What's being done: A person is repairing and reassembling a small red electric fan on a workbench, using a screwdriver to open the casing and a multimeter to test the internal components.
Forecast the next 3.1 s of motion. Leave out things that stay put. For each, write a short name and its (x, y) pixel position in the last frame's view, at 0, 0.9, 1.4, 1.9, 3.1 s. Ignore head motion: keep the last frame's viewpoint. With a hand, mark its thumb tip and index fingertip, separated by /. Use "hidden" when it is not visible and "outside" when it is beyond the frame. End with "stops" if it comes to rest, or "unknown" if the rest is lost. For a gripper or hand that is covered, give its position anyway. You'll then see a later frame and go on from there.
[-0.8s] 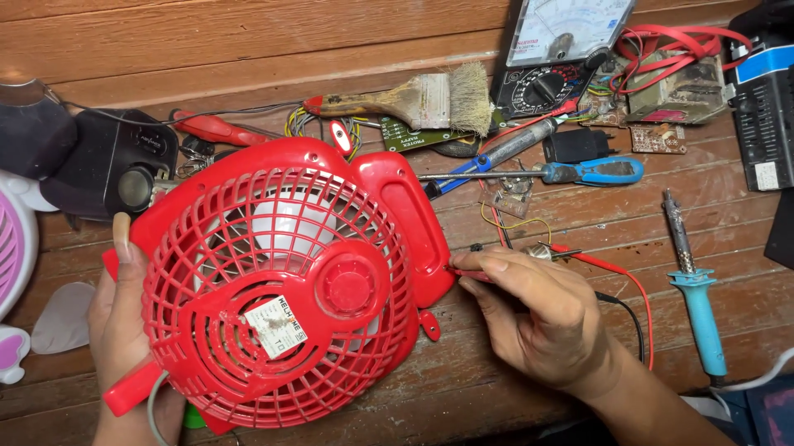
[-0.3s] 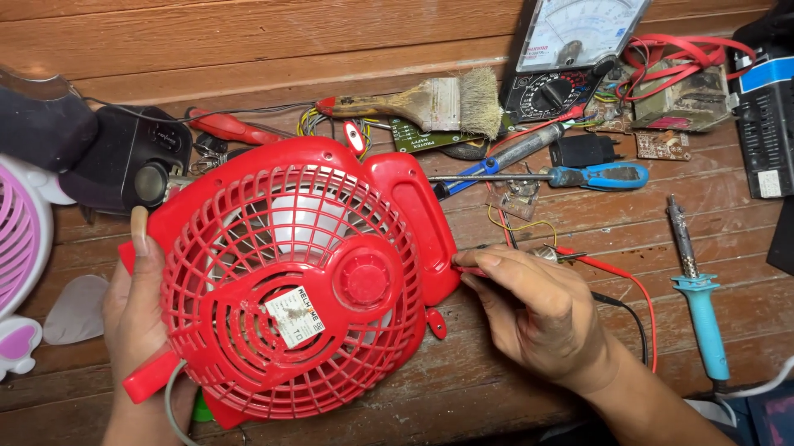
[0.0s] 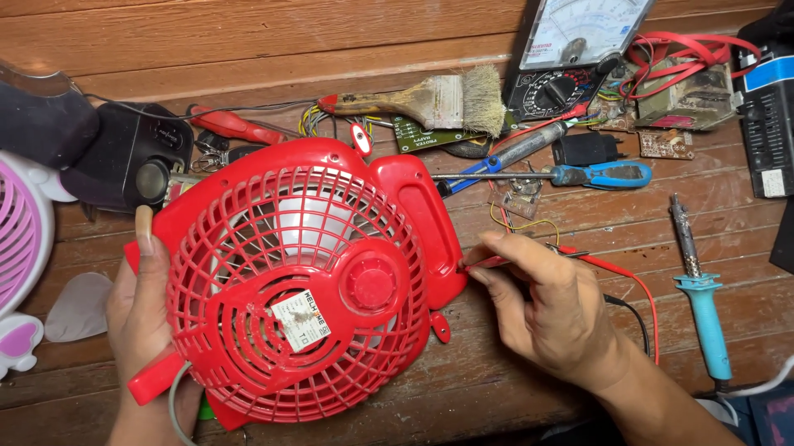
small red precision screwdriver: (491, 261) hidden hidden (503, 267) (534, 271)
right hand: (479, 279)/(495, 237) (476, 290)/(476, 276) (458, 269)/(515, 296) (456, 272)/(525, 279) (500, 280)/(510, 271)

